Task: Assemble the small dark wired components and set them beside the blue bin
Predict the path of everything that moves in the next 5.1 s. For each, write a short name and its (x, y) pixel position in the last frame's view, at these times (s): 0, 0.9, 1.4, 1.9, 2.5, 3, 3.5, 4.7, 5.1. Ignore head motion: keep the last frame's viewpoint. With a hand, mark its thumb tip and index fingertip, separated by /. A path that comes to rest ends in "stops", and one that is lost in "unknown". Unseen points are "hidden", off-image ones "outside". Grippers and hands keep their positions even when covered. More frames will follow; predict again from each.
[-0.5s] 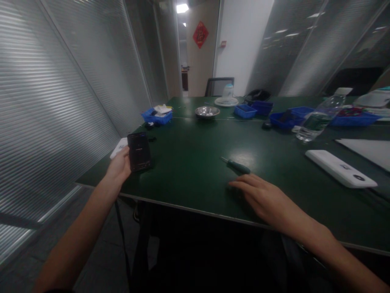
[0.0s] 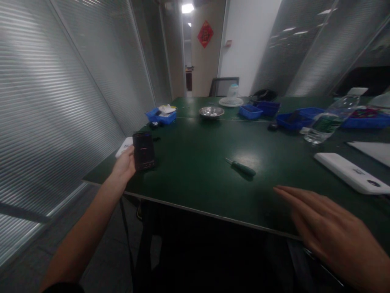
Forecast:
black smartphone: (144, 151) (144, 151) (143, 147) (156, 157) (188, 176) (189, 176) (190, 176) stops
left hand: (137, 146)/(141, 143) (137, 147)/(141, 143) (134, 143)/(138, 138) (143, 152)/(147, 145) (174, 171)/(180, 158) (175, 166)/(183, 154) (175, 166)/(183, 153) (176, 168)/(184, 155) (177, 168)/(185, 157)
right hand: (292, 217)/(275, 197) (300, 204)/(297, 201) (290, 202)/(289, 201) (271, 193)/(261, 185) (195, 186)/(184, 159) (188, 204)/(211, 158) (188, 202)/(210, 157) (194, 191)/(212, 158) (194, 191)/(212, 159)

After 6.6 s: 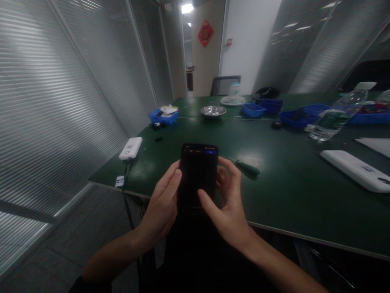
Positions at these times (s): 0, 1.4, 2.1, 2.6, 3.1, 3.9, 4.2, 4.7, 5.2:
black smartphone: (198, 180) (200, 181) (200, 182) (200, 182) (200, 182) (199, 182) (188, 173) (150, 160) (149, 160)
left hand: (181, 170)/(189, 158) (185, 170)/(193, 159) (184, 170)/(193, 158) (185, 170)/(194, 159) (185, 170)/(193, 159) (185, 170)/(192, 158) (176, 161)/(181, 151) (148, 151)/(151, 151) (148, 141)/(149, 141)
right hand: (201, 191)/(217, 159) (219, 213)/(207, 201) (222, 212)/(210, 201) (221, 212)/(209, 202) (222, 213)/(206, 203) (224, 217)/(212, 200) (239, 187)/(230, 171) (245, 164)/(241, 160) (246, 164)/(242, 158)

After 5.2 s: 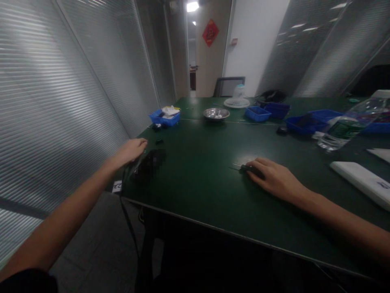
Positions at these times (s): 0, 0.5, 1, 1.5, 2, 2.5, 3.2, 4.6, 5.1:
black smartphone: (150, 164) (150, 164) (164, 161) (202, 220) (206, 221) (205, 184) (205, 214) (208, 237) (208, 238)
left hand: (148, 144)/(150, 144) (159, 144)/(152, 142) (171, 169)/(161, 147) (196, 204)/(182, 169) (177, 197)/(182, 176) (182, 169)/(186, 162) (182, 205)/(184, 178) (160, 283)/(192, 230) (164, 284)/(194, 222)
right hand: (250, 174)/(246, 167) (252, 172)/(247, 165) (226, 194)/(222, 170) (208, 247)/(209, 188) (208, 223)/(216, 180) (205, 176)/(215, 160) (192, 252)/(219, 183) (210, 251)/(224, 193) (211, 252)/(225, 194)

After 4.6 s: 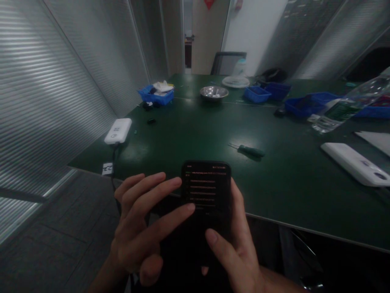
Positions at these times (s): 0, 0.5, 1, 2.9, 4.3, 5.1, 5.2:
left hand: (154, 269)/(189, 211) (158, 270)/(191, 202) unknown
right hand: (208, 229)/(223, 172) (209, 230)/(225, 173) (209, 232)/(223, 174) (208, 236)/(220, 176) (226, 214)/(222, 175) (225, 211)/(222, 174) (225, 210)/(222, 174)

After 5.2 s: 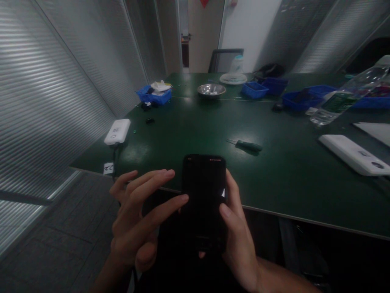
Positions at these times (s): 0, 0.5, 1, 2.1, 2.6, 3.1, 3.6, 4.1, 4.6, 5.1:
black smartphone: (204, 203) (200, 183) (163, 134) (151, 102) (168, 107) (168, 110) stops
green-handled screwdriver: (247, 146) (247, 146) (247, 146) (245, 142) (247, 143) (250, 141) (251, 142) (253, 141) (249, 142) (248, 146)
small dark component: (150, 120) (150, 120) (150, 120) (150, 120) (150, 120) (150, 120) (150, 120) (185, 128) (233, 138) (240, 143)
left hand: (150, 252)/(185, 201) (178, 202)/(174, 162) (165, 149)/(147, 117) (155, 117)/(139, 93) (173, 114)/(159, 100) (151, 115)/(150, 113) (136, 129)/(134, 130) (160, 122)/(159, 120) (234, 145)/(234, 142) (234, 146)/(236, 144)
right hand: (221, 200)/(219, 168) (218, 184)/(219, 155) (209, 160)/(221, 124) (244, 145)/(243, 141) (245, 145)/(243, 141) (249, 144)/(247, 141) (249, 144)/(247, 141) (251, 143)/(247, 139) (248, 148)/(245, 143) (246, 151)/(240, 145)

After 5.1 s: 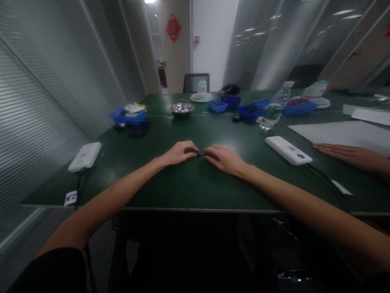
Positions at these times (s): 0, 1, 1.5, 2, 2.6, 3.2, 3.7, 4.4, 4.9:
green-handled screwdriver: (209, 154) (215, 149) (215, 149) (215, 149) (215, 150) (215, 150) (214, 152) (210, 157) (209, 157)
small dark component: (198, 153) (169, 145) (141, 141) (141, 141) (141, 140) (143, 142) (174, 145) (195, 157) (194, 157)
left hand: (197, 156)/(200, 154) (166, 146)/(168, 144) (136, 146)/(131, 142) (140, 136)/(137, 134) (142, 140)/(141, 139) (142, 144)/(142, 142) (173, 148)/(176, 145) (193, 158)/(197, 156) (193, 159)/(196, 156)
right hand: (207, 158)/(203, 154) (211, 151)/(209, 148) (211, 151)/(209, 149) (210, 152)/(209, 148) (210, 152)/(209, 149) (210, 152)/(209, 149) (209, 154)/(208, 150) (208, 161)/(203, 156) (207, 162)/(202, 157)

